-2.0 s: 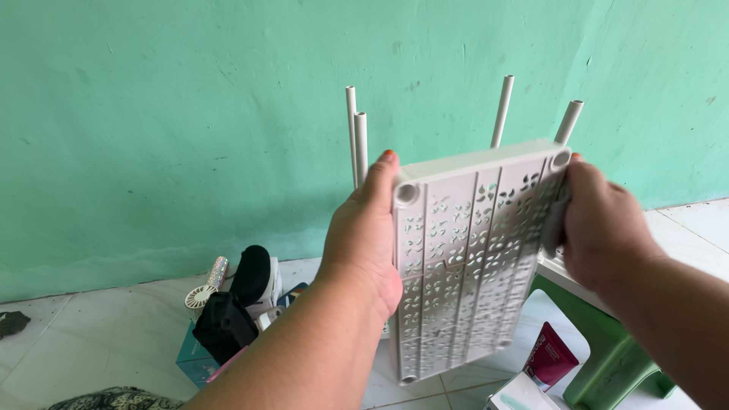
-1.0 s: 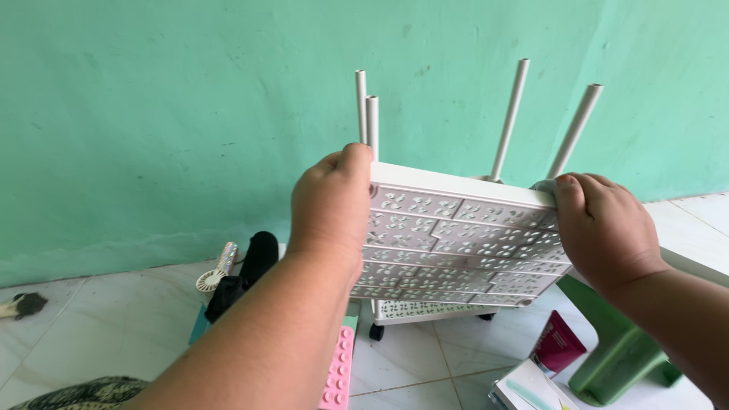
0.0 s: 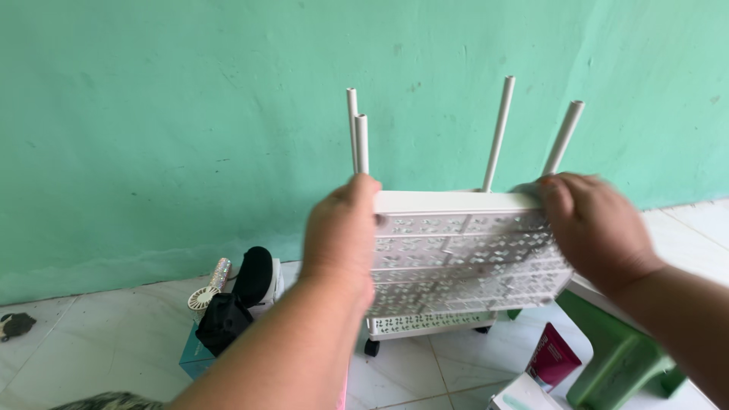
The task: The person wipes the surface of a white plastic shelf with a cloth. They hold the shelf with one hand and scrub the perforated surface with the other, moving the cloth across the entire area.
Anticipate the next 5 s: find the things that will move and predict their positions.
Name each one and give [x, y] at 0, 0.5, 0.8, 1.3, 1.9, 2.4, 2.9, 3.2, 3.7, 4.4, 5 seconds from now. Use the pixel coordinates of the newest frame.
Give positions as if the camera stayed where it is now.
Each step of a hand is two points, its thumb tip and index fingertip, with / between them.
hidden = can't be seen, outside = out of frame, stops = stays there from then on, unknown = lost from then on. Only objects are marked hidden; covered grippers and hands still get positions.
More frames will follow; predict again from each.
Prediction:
white perforated plastic shelf tray: [458, 255] [442, 290] [434, 261] [453, 278] [453, 281] [448, 271] [454, 262] [469, 252] [462, 260] [441, 253] [453, 250]
small grey cloth: [529, 190] [499, 184] [479, 180] [467, 183] [433, 175] [452, 177] [481, 167] [557, 208] [506, 197] [435, 183] [510, 190]
left hand: [368, 183]/[382, 196] [432, 206]/[423, 223] [445, 224]/[433, 234] [443, 181]/[457, 205] [428, 172]/[449, 192] [418, 168]/[439, 190] [416, 172]/[435, 186] [388, 171]/[412, 185] [453, 154]/[444, 201] [372, 167]/[387, 202] [367, 169]/[376, 197]
right hand: [547, 180]/[534, 185] [492, 186]/[526, 219] [501, 155]/[501, 187] [478, 173]/[479, 195] [469, 184]/[454, 176] [484, 182]/[468, 169] [512, 170]/[501, 170] [589, 133]/[557, 144] [475, 163]/[477, 197] [479, 187]/[470, 195] [529, 180]/[515, 184]

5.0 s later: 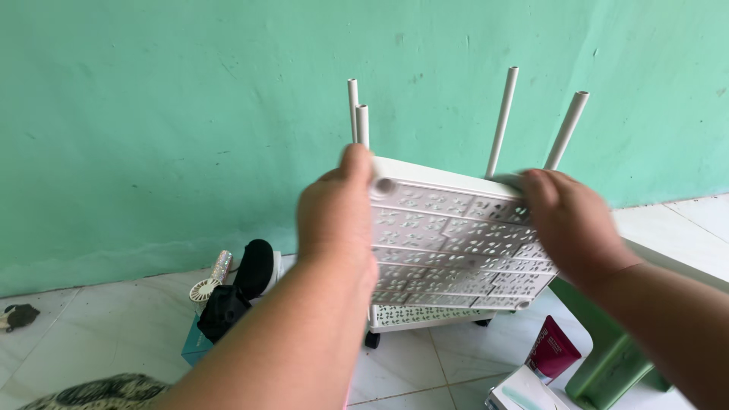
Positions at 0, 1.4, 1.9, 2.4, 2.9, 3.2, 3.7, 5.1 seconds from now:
white perforated plastic shelf tray: [453, 241] [445, 243] [473, 240] [508, 260] [499, 231] [478, 214] [485, 216] [498, 209]
small grey cloth: [510, 182] [453, 179] [488, 204] [444, 209] [426, 186] [535, 164] [533, 160] [491, 147]
left hand: [367, 161]/[375, 190] [393, 160]/[402, 197] [345, 224]/[355, 234] [401, 247]/[382, 184] [411, 225]/[390, 135] [394, 216]/[370, 137] [401, 217]/[377, 133] [394, 209]/[367, 113]
right hand: [529, 171]/[515, 176] [468, 180]/[460, 186] [476, 214]/[488, 221] [433, 245]/[429, 204] [432, 234]/[428, 178] [497, 173]/[525, 142] [495, 196]/[490, 163] [481, 177]/[476, 154]

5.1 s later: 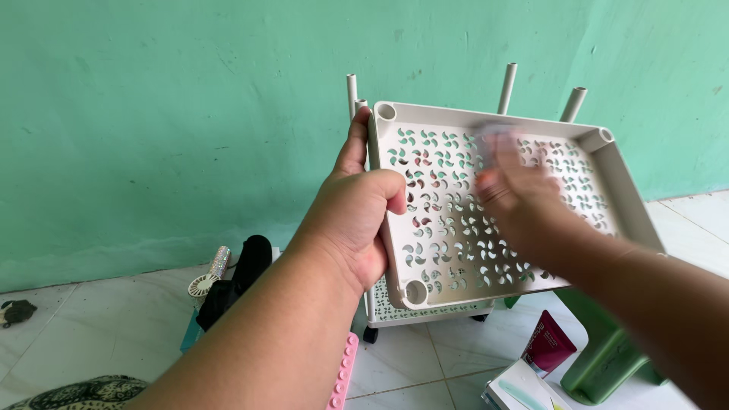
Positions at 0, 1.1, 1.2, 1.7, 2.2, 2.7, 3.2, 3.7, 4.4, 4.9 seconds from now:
white perforated plastic shelf tray: [501, 205] [479, 195] [482, 198] [483, 190] [462, 189] [513, 200] [509, 227] [459, 198] [539, 211] [511, 197]
small grey cloth: [494, 146] [542, 158] [524, 167] [542, 151] [512, 207] [452, 153] [480, 244] [474, 220] [431, 210] [448, 164]
left hand: [399, 202]/[374, 108] [394, 194]/[363, 105] [400, 198]/[368, 111] [409, 187]/[369, 102] [401, 188]/[353, 104] [410, 195]/[374, 113] [424, 215]/[385, 154] [393, 199]/[334, 153] [417, 210]/[407, 135] [392, 204]/[371, 125]
right hand: [485, 175]/[480, 153] [519, 172]/[541, 155] [504, 176]/[525, 160] [523, 175]/[554, 155] [484, 216]/[499, 227] [452, 202]/[442, 149] [459, 200]/[462, 157] [497, 198]/[516, 188] [459, 247]/[426, 212] [479, 200]/[464, 168]

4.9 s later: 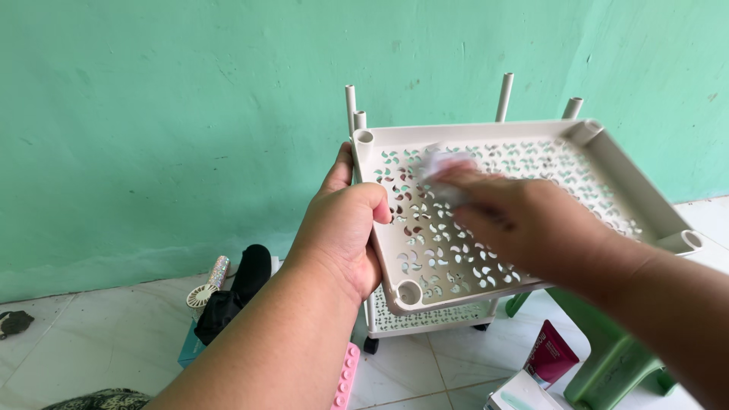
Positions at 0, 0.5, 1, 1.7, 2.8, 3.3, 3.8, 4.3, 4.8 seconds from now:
white perforated plastic shelf tray: [507, 207] [509, 216] [483, 214] [492, 210] [486, 224] [447, 177] [456, 173] [441, 183] [439, 145]
small grey cloth: [444, 173] [514, 151] [561, 166] [492, 147] [416, 168] [390, 232] [483, 228] [484, 235] [514, 216]
left hand: [387, 214]/[367, 135] [397, 218]/[373, 129] [391, 211]/[359, 119] [403, 214]/[361, 125] [410, 214]/[365, 133] [346, 194]/[306, 111] [358, 187]/[314, 97] [343, 188]/[308, 101] [339, 129]/[334, 113]
right hand: [476, 210]/[460, 177] [517, 194]/[524, 161] [527, 185]/[547, 165] [465, 194]/[474, 143] [439, 240]/[431, 186] [423, 288]/[400, 246] [491, 224]/[482, 227] [475, 261]/[479, 238] [499, 239]/[520, 218]

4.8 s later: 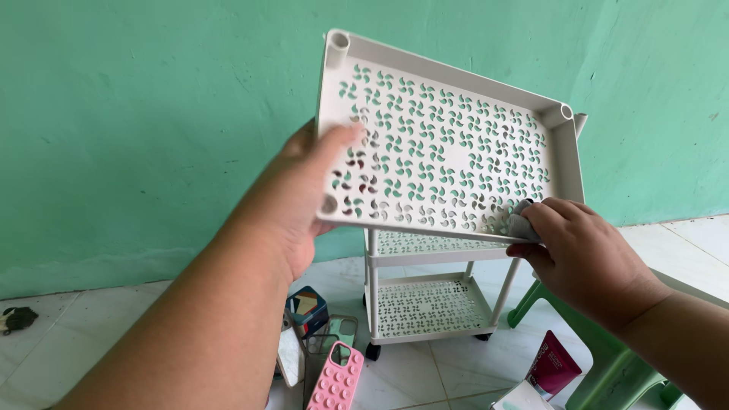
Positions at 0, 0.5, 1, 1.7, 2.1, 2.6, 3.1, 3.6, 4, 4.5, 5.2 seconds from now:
white perforated plastic shelf tray: [451, 153] [434, 124] [457, 197] [482, 237] [494, 236] [480, 213] [484, 220] [465, 218] [485, 227] [459, 207] [439, 183]
small grey cloth: [522, 222] [461, 220] [414, 235] [449, 200] [462, 168] [515, 182] [534, 163] [589, 163] [580, 181] [523, 246] [506, 262]
left hand: [359, 135]/[351, 120] [411, 143]/[398, 139] [391, 153]/[393, 145] [426, 180]/[423, 175] [437, 176]/[429, 170] [431, 157]/[414, 152] [434, 166]/[429, 157] [420, 170]/[407, 153] [438, 173]/[433, 156] [405, 164]/[398, 148] [383, 146]/[379, 143]
right hand: [507, 244]/[527, 224] [449, 228]/[463, 227] [431, 296]/[405, 249] [452, 269]/[450, 212] [455, 227]/[462, 166] [501, 230]/[514, 202] [517, 205]/[528, 168] [629, 130]/[604, 152] [581, 154]/[576, 180] [517, 215]/[514, 234] [502, 244]/[508, 265]

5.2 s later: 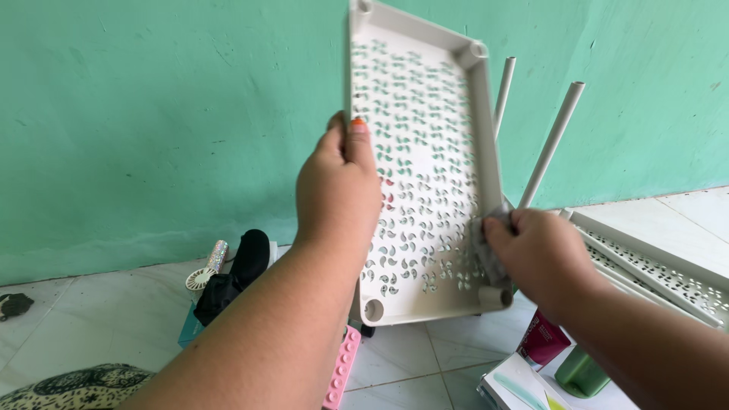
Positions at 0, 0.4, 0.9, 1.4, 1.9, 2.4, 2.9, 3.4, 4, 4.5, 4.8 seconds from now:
white perforated plastic shelf tray: [421, 165] [463, 188] [399, 135] [450, 276] [409, 287] [457, 307] [449, 306] [431, 289] [478, 303] [451, 310] [409, 272]
small grey cloth: [492, 245] [532, 212] [483, 235] [519, 175] [576, 109] [468, 181] [475, 186] [509, 161] [497, 180] [461, 215] [513, 227]
left hand: [362, 127]/[360, 124] [397, 141]/[390, 129] [326, 108]/[330, 102] [457, 157]/[447, 55] [413, 194]/[389, 217] [453, 193]/[428, 208] [435, 176]/[423, 204] [365, 169]/[370, 199] [410, 161]/[364, 138] [423, 184]/[388, 197] [349, 148]/[332, 176]
right hand: [488, 226]/[494, 248] [531, 171]/[529, 196] [486, 211]/[488, 233] [523, 177]/[519, 168] [592, 88]/[574, 101] [480, 195]/[485, 179] [482, 203]/[487, 189] [523, 175]/[526, 173] [486, 192]/[502, 199] [461, 231]/[474, 223] [516, 239]/[519, 225]

